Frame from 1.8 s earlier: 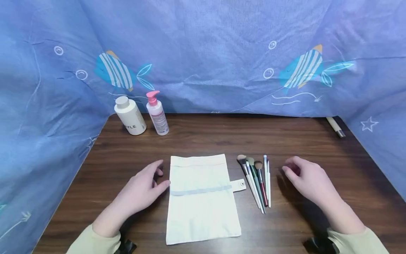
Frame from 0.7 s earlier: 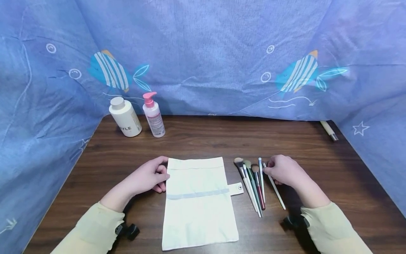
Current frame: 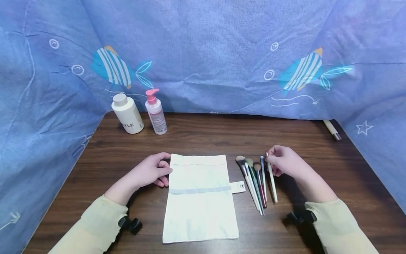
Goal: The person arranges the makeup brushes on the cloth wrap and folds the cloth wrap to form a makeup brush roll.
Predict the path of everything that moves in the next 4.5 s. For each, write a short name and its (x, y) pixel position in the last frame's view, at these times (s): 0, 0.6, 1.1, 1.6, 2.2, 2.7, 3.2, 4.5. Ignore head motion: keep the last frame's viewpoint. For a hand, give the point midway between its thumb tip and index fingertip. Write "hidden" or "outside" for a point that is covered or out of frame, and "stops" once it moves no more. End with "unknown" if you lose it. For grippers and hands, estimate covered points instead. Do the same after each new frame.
thin white brush with dark tip: (271, 178) (239, 167) (230, 166) (225, 177) (225, 191) stops
right hand: (269, 160) (242, 149) (233, 146) (226, 157) (225, 176) (227, 167) (257, 162) (266, 171)

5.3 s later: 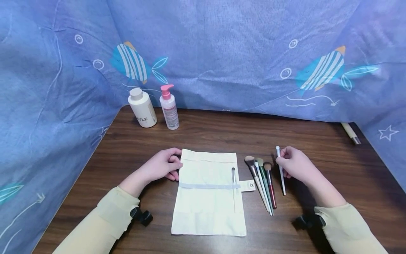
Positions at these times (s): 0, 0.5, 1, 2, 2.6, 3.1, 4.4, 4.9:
thin light blue brush: (281, 171) (271, 162) (242, 157) (229, 173) (227, 189) stops
red-handled powder brush: (271, 186) (271, 186) (271, 186) (271, 186) (271, 186) (271, 186) (274, 183) (279, 178)
right hand: (280, 160) (275, 150) (246, 142) (230, 156) (229, 170) (238, 162) (273, 176) (271, 170)

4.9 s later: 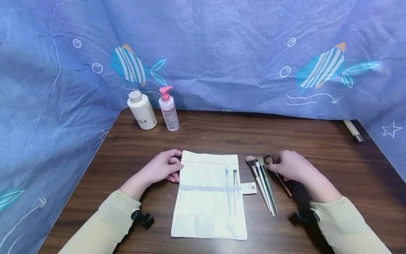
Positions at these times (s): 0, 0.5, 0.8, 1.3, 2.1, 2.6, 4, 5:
red-handled powder brush: (280, 178) (275, 172) (274, 168) (270, 165) (256, 160) (227, 162) (221, 191) (221, 192)
right hand: (273, 170) (274, 162) (273, 159) (271, 156) (257, 150) (230, 153) (225, 175) (241, 158)

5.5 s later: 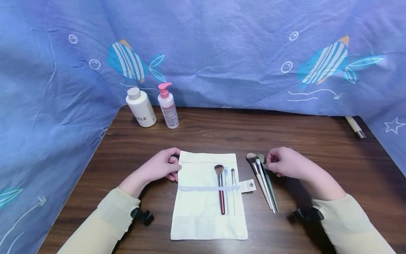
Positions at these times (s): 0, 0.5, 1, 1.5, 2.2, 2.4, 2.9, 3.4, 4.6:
slim white brush with white tip: (266, 185) (266, 184) (267, 181) (266, 174) (229, 165) (217, 166) (217, 163) (212, 181) (211, 192)
right hand: (269, 167) (263, 171) (264, 169) (265, 162) (231, 152) (221, 150) (220, 149) (214, 159) (265, 159)

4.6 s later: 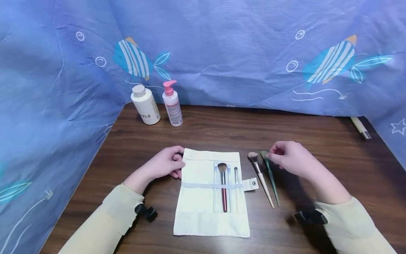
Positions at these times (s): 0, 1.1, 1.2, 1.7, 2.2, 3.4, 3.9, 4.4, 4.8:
green makeup brush: (271, 177) (270, 168) (264, 165) (211, 161) (207, 158) (202, 184) (203, 186) (203, 190) (203, 190)
right hand: (269, 158) (262, 153) (256, 149) (215, 143) (214, 143) (207, 165) (208, 162) (254, 154) (255, 166)

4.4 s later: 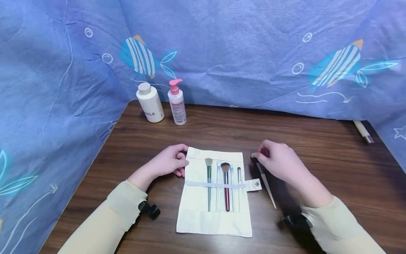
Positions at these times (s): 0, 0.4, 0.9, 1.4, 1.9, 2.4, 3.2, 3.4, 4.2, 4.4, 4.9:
white cloth brush wrap: (214, 191) (214, 191) (214, 191) (214, 191) (214, 191) (214, 191) (214, 191) (214, 191) (215, 193) (218, 193) (228, 191)
thin white brush with dark tip: (239, 189) (239, 189) (239, 189) (239, 189) (239, 189) (239, 189) (239, 189) (239, 189) (239, 191) (241, 189) (246, 174)
thin light blue brush: (232, 188) (232, 188) (232, 188) (232, 188) (232, 188) (232, 188) hidden hidden (232, 190) (235, 189) (241, 178)
red-handled powder brush: (226, 187) (226, 187) (226, 187) (226, 187) (226, 187) (226, 187) (226, 187) (226, 187) (225, 192) (228, 191) (235, 179)
slim white brush with white tip: (218, 187) (218, 187) (218, 187) (218, 187) (218, 187) (218, 187) (218, 187) (218, 187) (216, 191) (219, 191) (227, 184)
green makeup brush: (209, 184) (209, 184) (209, 184) (209, 184) (209, 184) (209, 184) (209, 184) (209, 184) (208, 187) (211, 189) (219, 185)
beige-handled angled brush: (265, 179) (266, 178) (245, 154) (200, 155) (200, 162) (196, 174) (196, 185) (196, 186) (195, 186) (197, 189) (208, 193)
right hand: (258, 155) (258, 167) (242, 144) (205, 141) (201, 147) (199, 159) (199, 172) (201, 168) (254, 191) (255, 188) (259, 169)

